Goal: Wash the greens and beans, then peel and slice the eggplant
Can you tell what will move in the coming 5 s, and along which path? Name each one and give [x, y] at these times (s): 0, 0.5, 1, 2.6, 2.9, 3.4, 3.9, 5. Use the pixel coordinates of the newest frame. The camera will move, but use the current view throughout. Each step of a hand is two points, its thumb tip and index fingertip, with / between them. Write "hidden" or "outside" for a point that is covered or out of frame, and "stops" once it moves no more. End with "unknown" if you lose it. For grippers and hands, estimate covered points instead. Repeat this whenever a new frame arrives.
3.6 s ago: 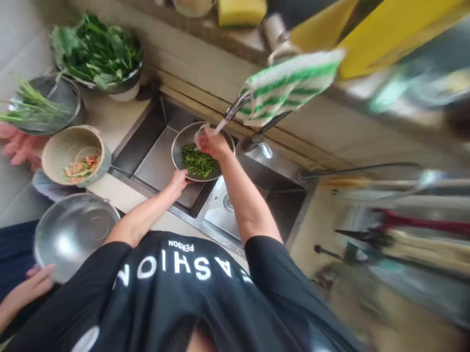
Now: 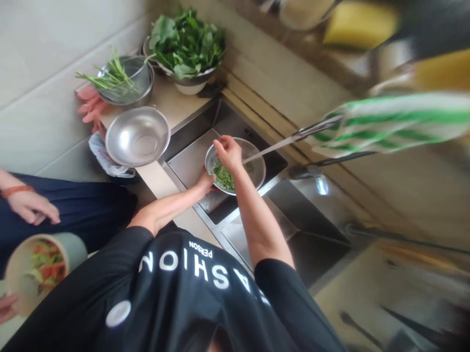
steel mixing bowl: [235, 166] [233, 160] [230, 154] [241, 149] [239, 153] [234, 157] [233, 168] [225, 175]
steel colander: [137, 137] [192, 174] [271, 228] [220, 180] [220, 180] hidden hidden hidden
cut green beans: [223, 177] [224, 167] [226, 157] [237, 154] [235, 158] [232, 160] [228, 173] [217, 176]

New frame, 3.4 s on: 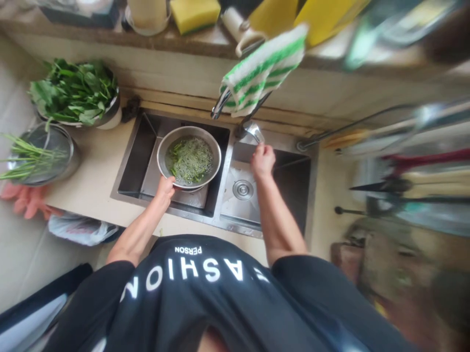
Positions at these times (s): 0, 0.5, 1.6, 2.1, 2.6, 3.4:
steel mixing bowl: [189, 157] [194, 167] [192, 177] [190, 178] [189, 177] [183, 174]
cut green beans: [189, 160] [194, 171] [187, 182] [188, 181] [185, 179] [185, 175]
left hand: [177, 181]/[175, 167] [180, 194]/[178, 182] [176, 203]/[174, 189] [176, 204]/[174, 189] [174, 203]/[171, 188] [170, 201]/[168, 186]
right hand: [254, 138]/[247, 145] [184, 184]/[176, 170] [177, 194]/[178, 178] [174, 184]/[176, 182] [183, 190]/[180, 179] [171, 181]/[169, 178]

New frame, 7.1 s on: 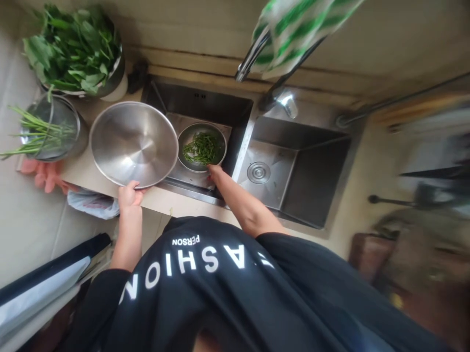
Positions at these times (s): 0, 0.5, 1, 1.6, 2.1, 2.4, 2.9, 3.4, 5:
steel mixing bowl: [134, 144] [111, 160] [123, 158] [136, 156] [192, 139] [192, 139] [192, 149] hidden [118, 168]
steel colander: [201, 148] [198, 138] [201, 121] [209, 117] [188, 128] [188, 129] [190, 142] [170, 141] [95, 162]
cut green beans: [202, 149] [199, 141] [203, 130] [204, 135] [190, 144] [188, 146] [189, 157] [178, 152] [107, 164]
left hand: [140, 183]/[134, 177] [125, 197]/[118, 192] unknown
right hand: [204, 162]/[205, 161] [208, 158]/[210, 153] [218, 150]/[222, 139] [227, 153]/[231, 147] [219, 144]/[223, 143] [220, 143]/[231, 143] [223, 157]/[225, 147] [213, 145]/[218, 143] unknown

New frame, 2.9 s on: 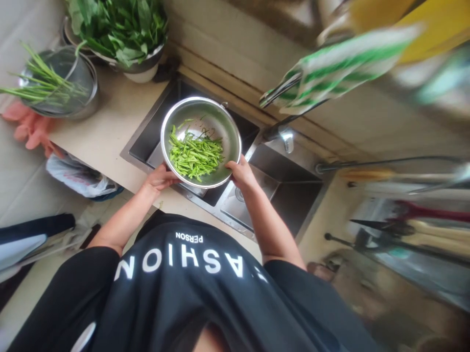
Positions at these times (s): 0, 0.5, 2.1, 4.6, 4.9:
steel mixing bowl: [200, 150] hidden [119, 145] stops
steel colander: [201, 142] [183, 135] [100, 129] stops
cut green beans: [195, 155] [187, 147] [113, 136] stops
round sink drain stopper: [240, 194] [240, 194] hidden [265, 197] [263, 194]
right hand: [226, 165]/[230, 156] [224, 150]/[226, 150] unknown

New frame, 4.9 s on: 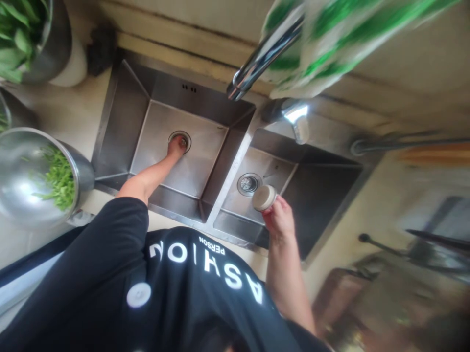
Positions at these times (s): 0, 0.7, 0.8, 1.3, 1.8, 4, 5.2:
round sink drain stopper: [264, 198] [268, 203] [267, 204] [263, 206] [253, 194] [158, 205] [154, 210]
chrome faucet lever: [299, 121] [299, 121] [299, 121] [299, 121] [299, 121] [317, 113] hidden
right hand: [266, 199]/[266, 196] [269, 204]/[269, 202] [269, 206]/[269, 202] [265, 205]/[264, 202] [250, 192]/[252, 187] [311, 91]/[295, 108] [245, 181]/[248, 178]

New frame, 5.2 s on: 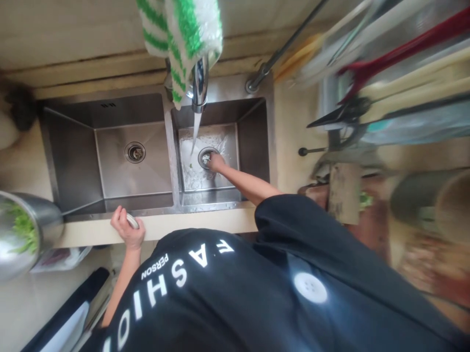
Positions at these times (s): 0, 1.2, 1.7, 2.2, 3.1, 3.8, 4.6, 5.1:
round sink drain stopper: [131, 221] [137, 223] [141, 224] [140, 222] [138, 219] [138, 219] [113, 212] [182, 185]
left hand: [140, 219]/[126, 210] [142, 221]/[130, 211] [144, 221]/[133, 212] [144, 220]/[133, 211] [142, 218]/[131, 208] [142, 219]/[131, 208] [101, 207]/[101, 199] [171, 168]/[188, 166]
right hand: [208, 163]/[210, 159] [199, 160]/[196, 156] [135, 180]/[137, 180] unknown

